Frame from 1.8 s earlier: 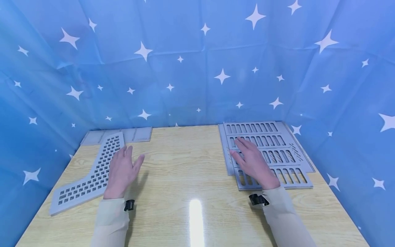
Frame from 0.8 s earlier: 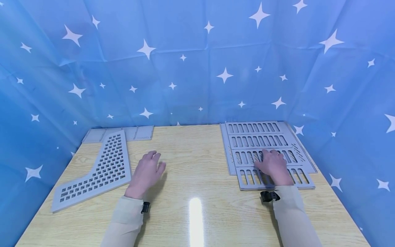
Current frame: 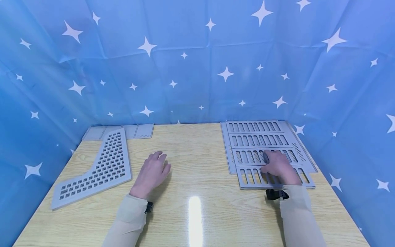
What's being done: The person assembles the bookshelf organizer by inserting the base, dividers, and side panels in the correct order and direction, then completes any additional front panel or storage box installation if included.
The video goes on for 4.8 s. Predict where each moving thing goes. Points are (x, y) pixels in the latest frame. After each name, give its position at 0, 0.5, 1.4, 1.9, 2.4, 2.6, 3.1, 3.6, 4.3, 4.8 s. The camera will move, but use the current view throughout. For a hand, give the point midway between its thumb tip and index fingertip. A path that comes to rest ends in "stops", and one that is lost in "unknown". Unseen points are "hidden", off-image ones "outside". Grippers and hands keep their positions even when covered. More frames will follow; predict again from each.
gray slotted base panel: (265, 150) (264, 150) (247, 151) (230, 153) (214, 155) (207, 157) (203, 156) (199, 156) (194, 156) (195, 156)
left hand: (172, 160) (172, 160) (172, 159) (176, 158) (177, 157) (177, 155) (173, 154) (172, 154) (169, 155) (162, 155)
right hand: (269, 160) (270, 159) (252, 161) (232, 165) (215, 168) (210, 170) (234, 160) (236, 164) (229, 165) (226, 167)

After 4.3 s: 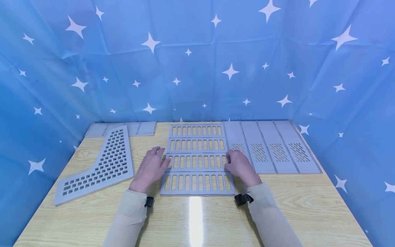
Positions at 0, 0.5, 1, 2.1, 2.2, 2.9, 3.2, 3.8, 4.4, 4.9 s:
gray slotted base panel: (197, 154) (197, 154) (197, 154) (197, 154) (197, 154) (201, 153) (205, 160) (208, 165) stops
gray L-shaped perforated divider: (109, 166) (109, 166) (109, 166) (109, 166) (110, 166) (110, 166) (110, 163) (115, 148) (140, 131) (154, 128)
left hand: (172, 153) (165, 153) (153, 150) (115, 153) (115, 154) (115, 153) (112, 149) (114, 132) (140, 122) (156, 119)
right hand: (232, 164) (228, 167) (228, 162) (231, 178) (231, 178) (235, 174) (239, 181) (244, 169) (237, 162) (237, 162)

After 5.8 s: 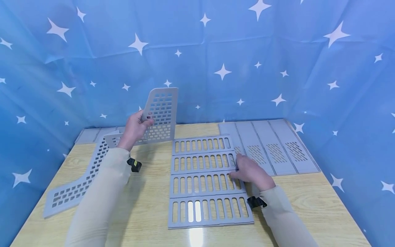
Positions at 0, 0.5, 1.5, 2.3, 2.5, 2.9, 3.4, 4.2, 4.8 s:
gray L-shaped perforated divider: (154, 125) (155, 124) (156, 125) (155, 124) (156, 124) (154, 123) (165, 126) (173, 126) (182, 125)
left hand: (157, 117) (157, 117) (159, 121) (159, 123) (159, 123) (157, 123) (167, 124) (151, 134) (159, 134)
right hand: (238, 165) (238, 164) (241, 160) (234, 144) (234, 143) (234, 145) (232, 146) (234, 147) (236, 145)

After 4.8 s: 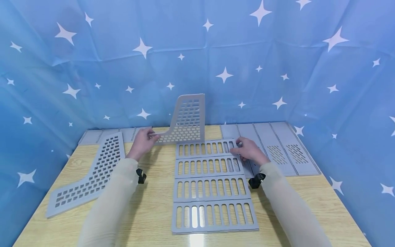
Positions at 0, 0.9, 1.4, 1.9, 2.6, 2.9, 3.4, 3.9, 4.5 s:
gray slotted base panel: (211, 179) (210, 180) (209, 180) (209, 181) (212, 171) stops
gray L-shaped perforated divider: (185, 127) (198, 126) (205, 126) (213, 125) (217, 117) stops
gray L-shaped perforated divider: (103, 173) (103, 173) (103, 173) (103, 173) (103, 173) (103, 173) (104, 173) (105, 171) (120, 156)
left hand: (162, 135) (173, 136) (178, 137) (184, 137) (178, 129) (152, 140) (115, 159) (108, 160) (125, 141)
right hand: (237, 147) (237, 145) (238, 146) (236, 146) (240, 142) (241, 146) (242, 158) (245, 161) (244, 162)

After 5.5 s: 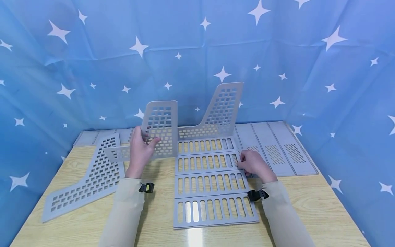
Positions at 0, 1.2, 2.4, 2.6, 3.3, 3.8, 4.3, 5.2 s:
gray slotted base panel: (211, 175) (210, 175) (212, 175) (212, 175) (197, 177) (203, 174) (204, 175) (207, 169)
gray L-shaped perforated divider: (155, 138) (159, 139) (161, 139) (162, 141) (191, 140) (205, 137) (210, 136) (218, 131)
left hand: (159, 133) (162, 138) (134, 143) (136, 143) (158, 143) (166, 142) (168, 147) (179, 143)
right hand: (244, 164) (242, 157) (242, 158) (241, 158) (231, 159) (236, 156) (236, 156) (240, 153)

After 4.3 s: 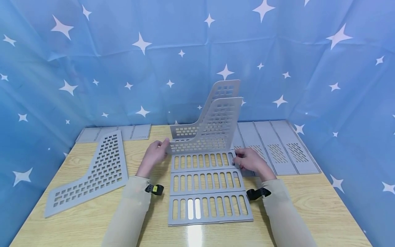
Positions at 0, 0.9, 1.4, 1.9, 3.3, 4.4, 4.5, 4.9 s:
gray slotted base panel: (206, 173) (210, 168) stops
gray L-shaped perforated divider: (214, 134) (221, 129) stops
gray L-shaped perforated divider: (101, 172) (101, 172) (101, 172) (103, 172) (126, 150) (153, 145) stops
left hand: (171, 144) (182, 141) (164, 142) (115, 155) (131, 144) (158, 144) stops
right hand: (239, 155) (243, 151) (245, 154) (245, 160) stops

